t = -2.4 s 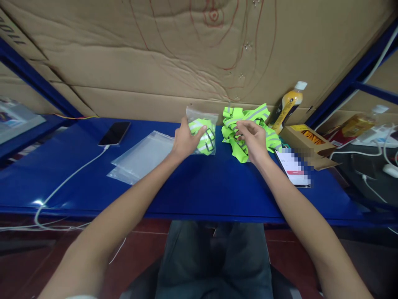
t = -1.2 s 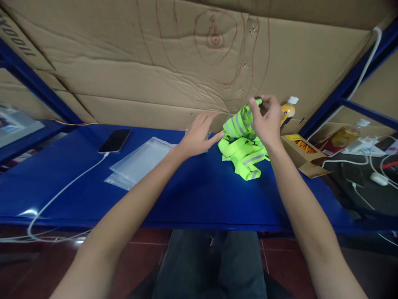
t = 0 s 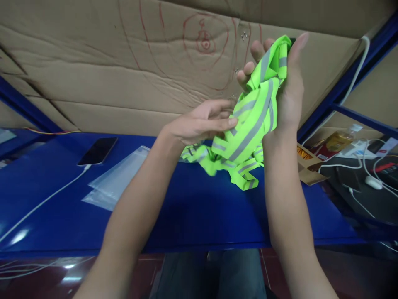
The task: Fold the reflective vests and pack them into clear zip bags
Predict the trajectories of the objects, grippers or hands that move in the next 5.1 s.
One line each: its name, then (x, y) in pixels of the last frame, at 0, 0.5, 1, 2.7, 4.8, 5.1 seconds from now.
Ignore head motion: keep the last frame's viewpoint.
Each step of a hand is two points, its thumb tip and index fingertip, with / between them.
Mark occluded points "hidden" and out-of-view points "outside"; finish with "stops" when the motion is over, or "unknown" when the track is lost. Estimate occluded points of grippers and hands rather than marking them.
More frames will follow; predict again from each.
neon reflective strap vest with black buckle: (249, 120) (226, 111) (216, 123) (221, 115) (217, 116) (229, 107)
left hand: (243, 120)/(240, 120) (222, 120)/(221, 111) (218, 129)/(215, 117) (214, 117)/(220, 101) (217, 100)/(211, 101) (226, 102)/(219, 97)
right hand: (264, 40)/(249, 61) (220, 107)/(225, 98) (221, 123)/(227, 117) (235, 88)/(236, 110) (216, 107)/(229, 109) (227, 97)/(240, 104)

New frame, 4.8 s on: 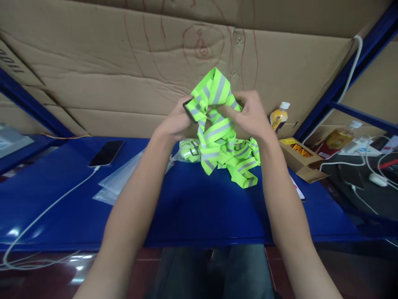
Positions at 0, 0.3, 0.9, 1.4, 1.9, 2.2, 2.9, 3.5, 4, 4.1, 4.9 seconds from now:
neon reflective strap vest with black buckle: (214, 116) (225, 107) (219, 109) (216, 107) (230, 121) (222, 115) (222, 121) (223, 126) (213, 123) (217, 133) (224, 98)
left hand: (213, 101)/(208, 103) (222, 103)/(215, 99) (214, 122)/(214, 86) (202, 93)/(195, 104) (218, 137)/(223, 119) (215, 126)/(214, 112) (214, 119)/(213, 108) (208, 111)/(202, 109) (212, 115)/(216, 100) unknown
right hand: (213, 108)/(225, 109) (223, 98)/(236, 104) (219, 116)/(223, 106) (232, 86)/(235, 90) (227, 83)/(229, 94) (229, 93)/(236, 77) (236, 122)/(235, 109) (222, 117)/(235, 122) (210, 113)/(204, 110) (210, 122)/(222, 126) (244, 86)/(239, 84)

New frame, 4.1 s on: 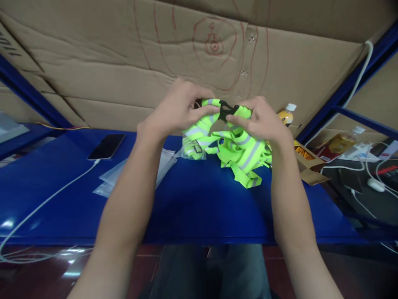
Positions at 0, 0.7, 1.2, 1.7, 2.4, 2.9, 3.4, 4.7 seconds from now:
neon reflective strap vest with black buckle: (225, 131) (234, 95) (228, 117) (226, 116) (221, 118) (222, 123) (225, 135) (228, 144)
right hand: (220, 119)/(230, 124) (257, 84)/(252, 82) (254, 87)/(243, 76) (234, 95)/(224, 74) (244, 101)/(253, 100) (237, 108)/(242, 112) (243, 97)/(233, 72) (234, 102)/(238, 105)

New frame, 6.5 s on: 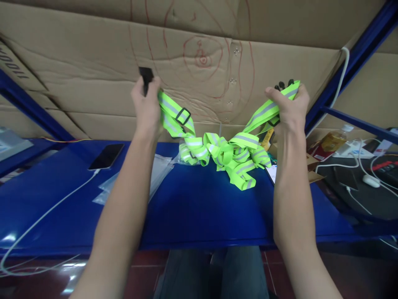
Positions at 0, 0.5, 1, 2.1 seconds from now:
neon reflective strap vest with black buckle: (219, 146) (215, 128) (219, 161) (221, 162)
right hand: (263, 92)/(287, 89) (363, 66)/(355, 77) (331, 101)/(340, 99) (299, 92)/(301, 92)

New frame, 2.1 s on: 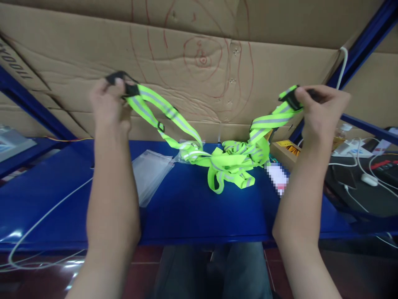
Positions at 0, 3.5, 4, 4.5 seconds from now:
neon reflective strap vest with black buckle: (221, 161) (205, 161) (204, 164) (201, 168)
right hand: (297, 93)/(298, 93) (340, 94)/(328, 94) (303, 110)/(306, 105) (294, 89)/(310, 75)

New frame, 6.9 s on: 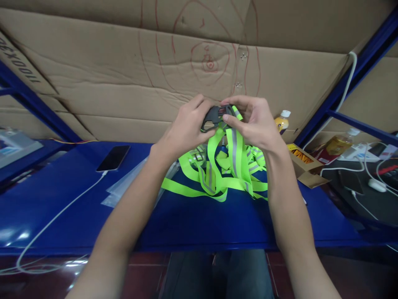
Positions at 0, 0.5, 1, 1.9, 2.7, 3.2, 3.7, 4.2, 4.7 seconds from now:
neon reflective strap vest with black buckle: (218, 162) (217, 162) (216, 158) (209, 159) (212, 156) (212, 155) (214, 158) (209, 148) (210, 147)
left hand: (219, 130)/(223, 115) (219, 135)/(223, 100) (221, 120)/(216, 110) (201, 120)/(206, 107) (218, 118)/(211, 121) (213, 128)/(211, 110) (219, 137)/(222, 122) (206, 122)/(202, 112) (225, 122)/(216, 106)
right hand: (214, 119)/(217, 109) (216, 121)/(208, 115) (232, 113)/(229, 111) (213, 123)/(233, 117) (229, 115)/(225, 119) (215, 135)/(207, 110) (222, 136)/(228, 136) (210, 134)/(206, 114) (215, 109)/(209, 107)

